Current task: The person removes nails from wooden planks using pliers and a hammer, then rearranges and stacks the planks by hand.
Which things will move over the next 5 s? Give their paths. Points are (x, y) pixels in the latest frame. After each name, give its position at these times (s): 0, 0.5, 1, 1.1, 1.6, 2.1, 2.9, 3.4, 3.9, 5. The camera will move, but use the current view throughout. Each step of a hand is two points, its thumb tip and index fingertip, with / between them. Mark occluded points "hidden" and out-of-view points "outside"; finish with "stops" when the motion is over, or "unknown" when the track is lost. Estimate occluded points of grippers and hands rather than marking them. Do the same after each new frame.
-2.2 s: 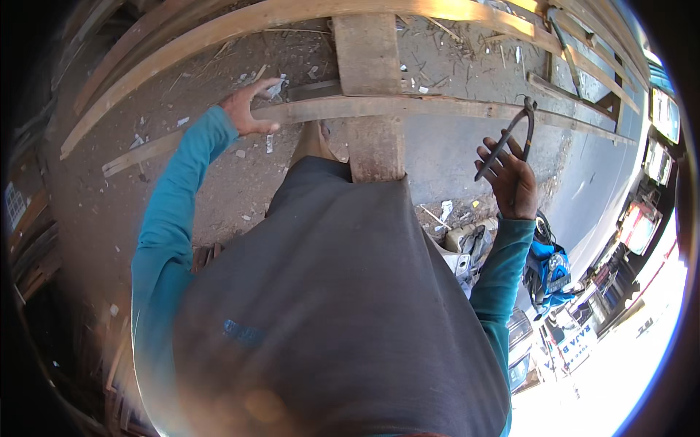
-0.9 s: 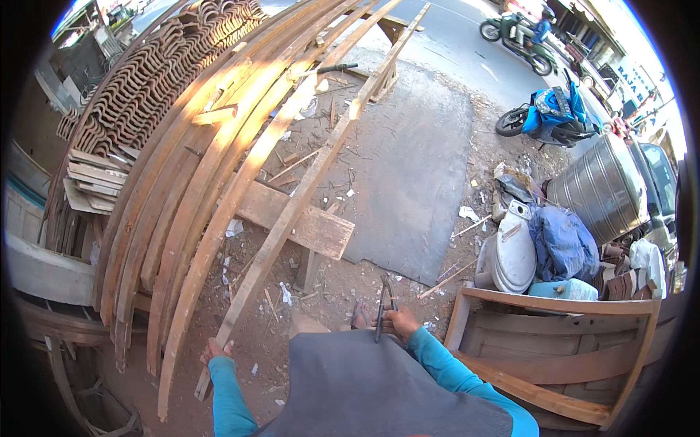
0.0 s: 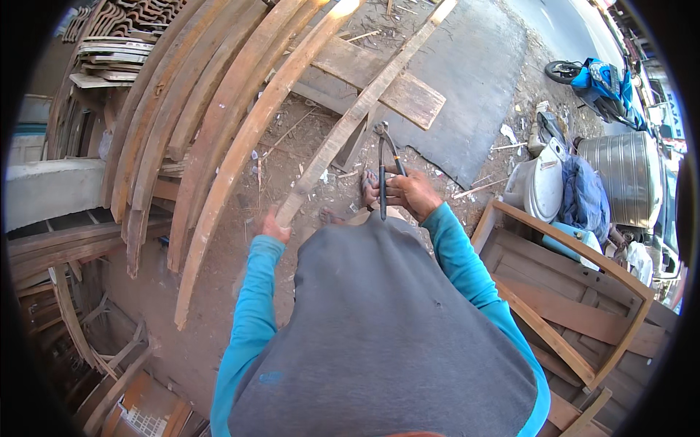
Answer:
long narrow wooden plank: (377, 87) (393, 78) (395, 80) (396, 80) (400, 80) (405, 72) (407, 58) (390, 66) (403, 65) (395, 67)
black metal pincer pliers: (388, 158) (384, 161) (390, 153) (386, 150) (327, 184) (417, 131) (400, 133) (395, 125) (400, 130) hidden
left hand: (289, 226)/(280, 208) (296, 239)/(280, 209) (299, 244)/(280, 212) (297, 246)/(280, 213) (295, 239)/(280, 204) (302, 237)/(286, 213) (294, 230)/(286, 214) (290, 234)/(282, 225) (296, 233)/(287, 222) (304, 223)/(294, 212)
right hand: (393, 181)/(384, 172) (401, 169)/(387, 166) (398, 165)/(394, 177) (392, 166)/(390, 177) (341, 199)/(342, 194) (411, 144)/(405, 142) (397, 151)/(392, 158) (396, 144)/(393, 155) (396, 152)/(396, 157) unknown

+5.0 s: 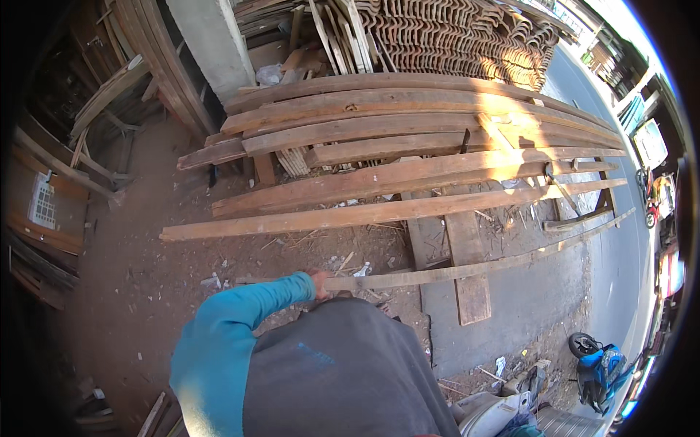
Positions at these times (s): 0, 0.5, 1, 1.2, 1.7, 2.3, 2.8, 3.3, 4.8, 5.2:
long narrow wooden plank: (481, 268) (476, 262) (470, 254) (480, 263) (475, 261) (482, 256) (488, 254) (479, 249) (479, 272) (476, 276)
black metal pincer pliers: hidden hidden hidden (518, 390) (427, 337) (432, 336) (433, 334) (430, 333) (430, 325) (430, 325)
left hand: (326, 302)/(326, 287) (320, 294)/(320, 282) (313, 299)/(311, 283) (320, 293)/(318, 274) (315, 292)/(314, 278) (312, 288)/(311, 275) (316, 288)/(317, 276) (299, 282)/(305, 261) (302, 316)/(315, 283) (301, 317)/(313, 286)

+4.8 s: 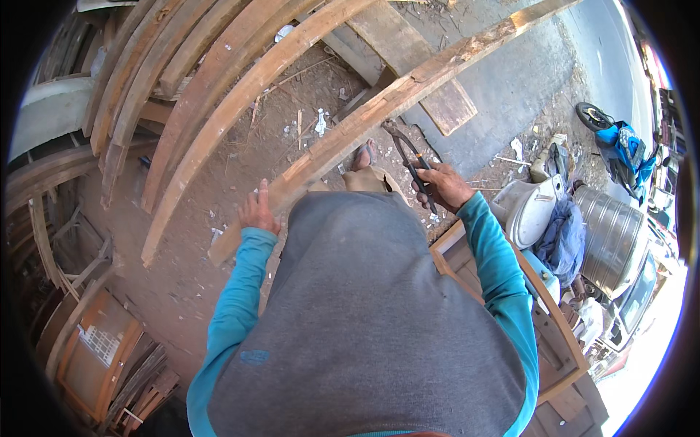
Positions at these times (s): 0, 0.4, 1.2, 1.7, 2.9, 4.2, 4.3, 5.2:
long narrow wooden plank: (443, 66) (442, 74) (460, 54) (449, 67) (366, 99) (368, 131) (368, 132) (360, 130)
black metal pincer pliers: (410, 156) (408, 158) (393, 153) (380, 156) (336, 206) (334, 211) (337, 211) (327, 215)
left hand: (278, 219)/(265, 182) (279, 221)/(265, 185) (285, 208)/(271, 178) (279, 205)/(273, 178) (246, 239)/(236, 211) (253, 234)/(241, 211) stops
right hand: (422, 170)/(411, 167) (413, 176)/(411, 189) (385, 173)/(381, 182) (373, 174)/(372, 182) (352, 223)/(348, 219) (337, 226)/(336, 216) (339, 225)/(339, 214) (323, 231)/(322, 222)

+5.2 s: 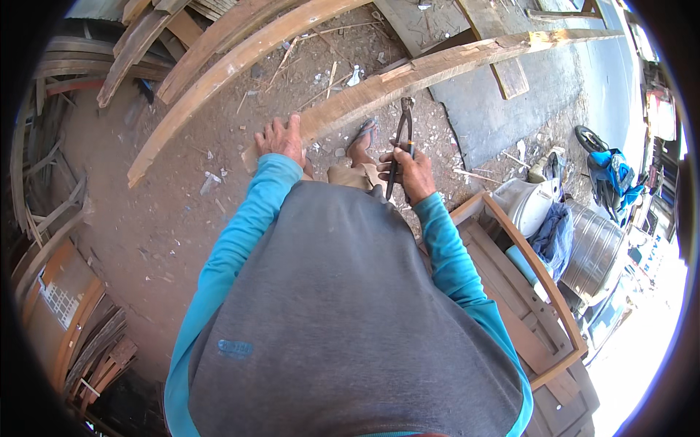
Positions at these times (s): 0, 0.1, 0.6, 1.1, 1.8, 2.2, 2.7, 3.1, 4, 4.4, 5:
long narrow wooden plank: (492, 50) (492, 50) (494, 44) (487, 41) (482, 37) (468, 34) (474, 34) (489, 29) (471, 37) stops
black metal pincer pliers: (402, 137) (406, 134) (426, 127) (430, 124) (402, 127) (375, 121) (327, 143) (325, 134) (290, 155) (270, 164) (279, 173)
left hand: (298, 150)/(293, 119) (298, 151)/(294, 120) (294, 157)/(294, 119) (295, 158)/(292, 121) (297, 149)/(289, 117) (248, 93)/(253, 91) (263, 146)/(258, 113) (270, 146)/(265, 121) (273, 139)/(267, 117) (273, 138)/(271, 115) (275, 145)/(267, 117)
right hand: (398, 151)/(391, 146) (405, 150)/(398, 143) (433, 141)/(423, 138) (443, 134)/(428, 136) (399, 146)/(396, 141) (382, 144)/(381, 135) (343, 169)/(343, 159) (338, 166)/(341, 152) (329, 173)/(327, 159) (311, 180)/(306, 158) (320, 196)/(322, 178)

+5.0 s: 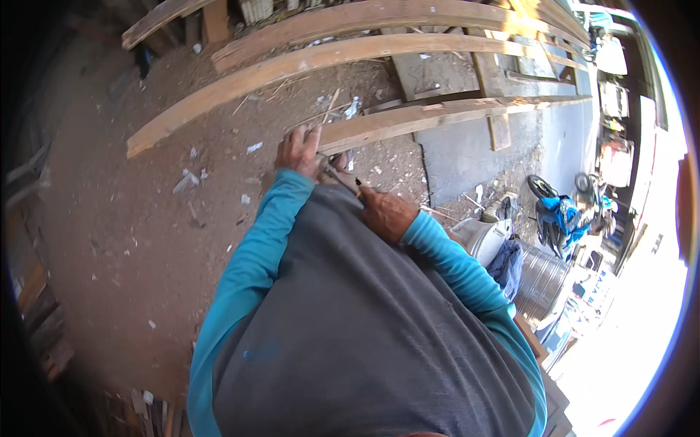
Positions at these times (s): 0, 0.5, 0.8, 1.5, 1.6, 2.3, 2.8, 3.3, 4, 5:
long narrow wooden plank: (492, 106) (517, 106) (523, 106) (501, 108) (471, 93) stops
black metal pincer pliers: (343, 180) (401, 188) (452, 190) (495, 98) (497, 89) (479, 41) (473, 31) (489, 45) stops
claw hammer with dark grip: hidden (552, 62) (552, 62) (552, 62) (552, 62) (552, 62) (552, 62) (552, 62) (523, 43) (556, 104)
left hand: (312, 154)/(317, 125) (297, 145)/(294, 124) (275, 145)/(269, 123) (292, 132)/(267, 127) (287, 143)/(257, 143) (423, 239)/(407, 244) (433, 226)/(419, 234) (456, 224)/(443, 228) (482, 187)/(471, 192) (505, 80)/(502, 71)
right hand: (367, 209)/(366, 193) (405, 214)/(400, 199) (447, 208)/(440, 203) (494, 114)/(487, 101) (495, 105)/(491, 91) (477, 56)/(473, 43) (473, 49)/(471, 34) (521, 67)/(524, 56) (528, 61)/(531, 54) (554, 122)/(553, 124)

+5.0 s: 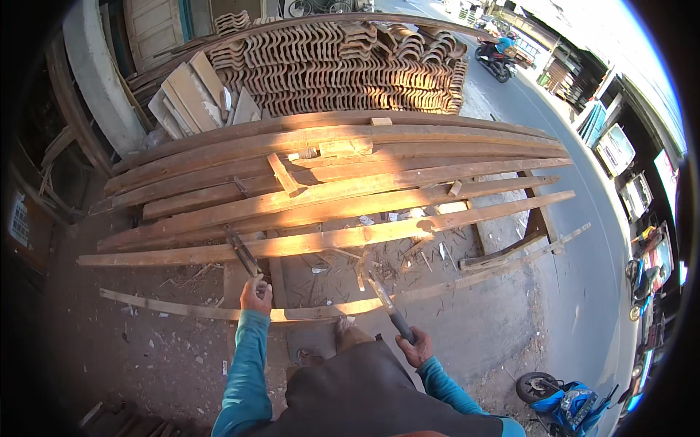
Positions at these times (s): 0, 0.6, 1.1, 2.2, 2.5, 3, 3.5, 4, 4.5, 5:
claw hammer with dark grip: (387, 305) (432, 301) (409, 290) (215, 356) (199, 338) (164, 295) (77, 282) (66, 277) (74, 281) (55, 278)
short wooden block: (283, 175) (275, 171) (245, 182) (215, 415) (181, 391) (134, 346) (107, 301) stops
left hand: (268, 287)/(259, 276) (293, 185)/(276, 174) (264, 187)/(263, 190) (235, 412)/(237, 410) (203, 388)/(204, 388) (158, 356)/(154, 359) (127, 314)/(122, 312) stops
right hand: (398, 336)/(404, 339) (429, 338)/(435, 333) (415, 333)/(413, 328) (249, 349)/(243, 321) (217, 322)/(220, 312) (180, 274)/(183, 271) (78, 248)/(88, 256) (66, 261)/(73, 262) (71, 274)/(77, 266) (60, 258)/(64, 260)

